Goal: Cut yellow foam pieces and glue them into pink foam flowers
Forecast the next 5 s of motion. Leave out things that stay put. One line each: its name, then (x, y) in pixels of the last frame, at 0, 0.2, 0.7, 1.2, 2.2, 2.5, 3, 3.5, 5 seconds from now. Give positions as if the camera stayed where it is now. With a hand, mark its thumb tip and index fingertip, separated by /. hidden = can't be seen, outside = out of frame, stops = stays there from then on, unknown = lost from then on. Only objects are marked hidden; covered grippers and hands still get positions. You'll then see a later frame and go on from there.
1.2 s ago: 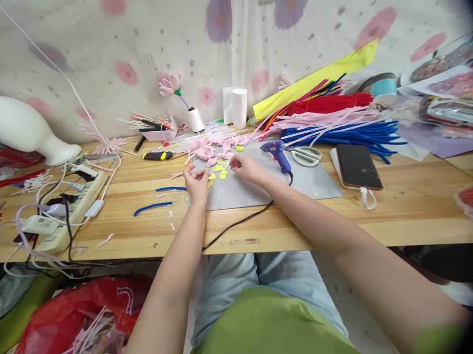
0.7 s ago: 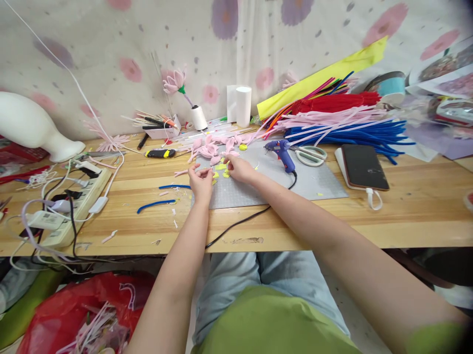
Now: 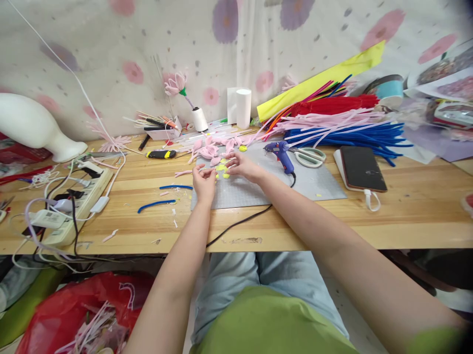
short pink pipe cleaner piece: (209, 169) (214, 168) (219, 172) (220, 173) (219, 172) (220, 172) (219, 172) (219, 172) (217, 168)
small yellow foam piece: (225, 163) (225, 163) (235, 172) (234, 174) (229, 173) stops
left hand: (215, 170)/(205, 166) (221, 170)/(210, 167) (227, 175)/(216, 167) (228, 175)/(218, 167) (226, 175)/(216, 167) (227, 174)/(215, 167) (225, 175)/(214, 166) (226, 175)/(214, 165) (224, 164)/(219, 164)
right hand: (227, 174)/(226, 159) (228, 175)/(226, 158) (237, 178)/(234, 160) (236, 176)/(234, 167) (231, 174)/(237, 164) (234, 171)/(241, 163) (230, 174)/(237, 166) (229, 174)/(237, 166) (233, 173)/(238, 164)

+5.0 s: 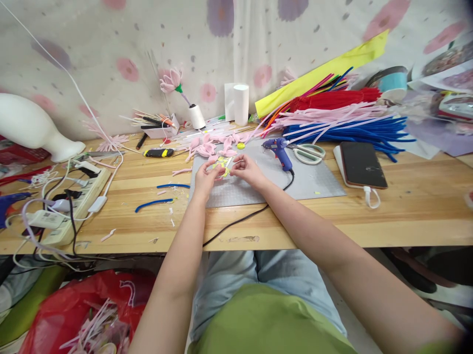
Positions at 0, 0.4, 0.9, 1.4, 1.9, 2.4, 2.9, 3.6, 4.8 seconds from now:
left hand: (221, 162)/(216, 162) (214, 161)/(206, 160) (229, 171)/(221, 164) (225, 168)/(213, 164) (223, 166)/(211, 165) (225, 166)/(212, 161) (225, 165)/(216, 161) (223, 165)/(216, 160) (224, 167)/(208, 166)

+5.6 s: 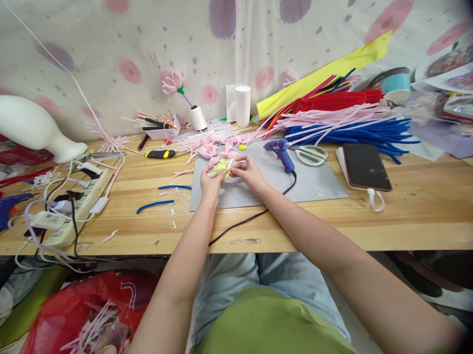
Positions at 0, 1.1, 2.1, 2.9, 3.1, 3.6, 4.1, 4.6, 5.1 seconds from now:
blue hot glue gun: (281, 151) (281, 151) (281, 151) (281, 151) (281, 151) (281, 151) (281, 151) (280, 149) (264, 158)
right hand: (229, 169)/(237, 161) (229, 170)/(236, 161) (226, 174)/(233, 165) (225, 174)/(233, 165) (226, 173)/(234, 165) (227, 172)/(236, 165) (232, 171)/(239, 162) (279, 157)/(290, 155) (256, 167)/(259, 170)

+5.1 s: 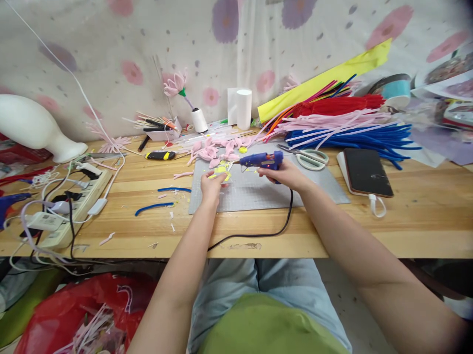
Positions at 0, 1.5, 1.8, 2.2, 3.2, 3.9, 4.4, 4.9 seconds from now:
blue hot glue gun: (265, 161) (256, 168) (263, 162) (268, 159) (280, 153) stops
short pink pipe cleaner piece: (222, 174) (223, 174) (223, 174) (223, 174) (223, 175) (234, 177) stops
left hand: (226, 174)/(214, 172) (227, 174)/(215, 171) (226, 174)/(213, 172) (226, 173)/(212, 171) (227, 173)/(212, 172) (236, 177)/(220, 175) (237, 176)/(224, 174) (236, 175)/(220, 174)
right hand: (257, 170)/(260, 173) (248, 177)/(249, 174) (254, 169)/(260, 172) (257, 164)/(264, 170) (271, 162)/(279, 157) (235, 185)/(238, 174) stops

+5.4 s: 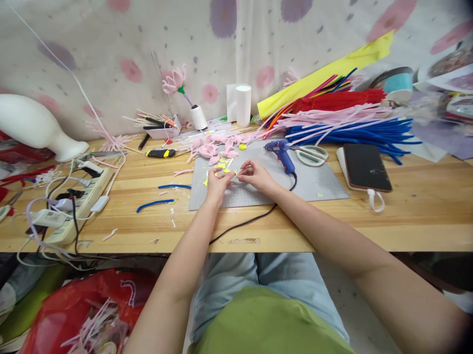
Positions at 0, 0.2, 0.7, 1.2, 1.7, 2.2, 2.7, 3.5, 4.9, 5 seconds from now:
white-handled scissors: (309, 154) (309, 154) (309, 154) (309, 154) (309, 154) (309, 154) (309, 154) (319, 154) (244, 177) (244, 177)
short pink pipe cleaner piece: (234, 174) (235, 174) (235, 174) (236, 174) (237, 174) (237, 174) (231, 173) (218, 169) stops
left hand: (235, 172)/(221, 169) (237, 173)/(222, 169) (237, 173)/(223, 169) (240, 175)/(224, 166) (240, 174)/(225, 167) (240, 174)/(226, 166) (235, 173)/(220, 167) (221, 168)/(208, 170) stops
right hand: (238, 178)/(242, 169) (237, 179)/(241, 170) (238, 176)/(243, 169) (236, 173)/(244, 165) (238, 173)/(244, 166) (239, 172)/(245, 166) (246, 171)/(249, 163) (320, 158)/(314, 162) (243, 184)/(248, 174) (243, 183)/(248, 174)

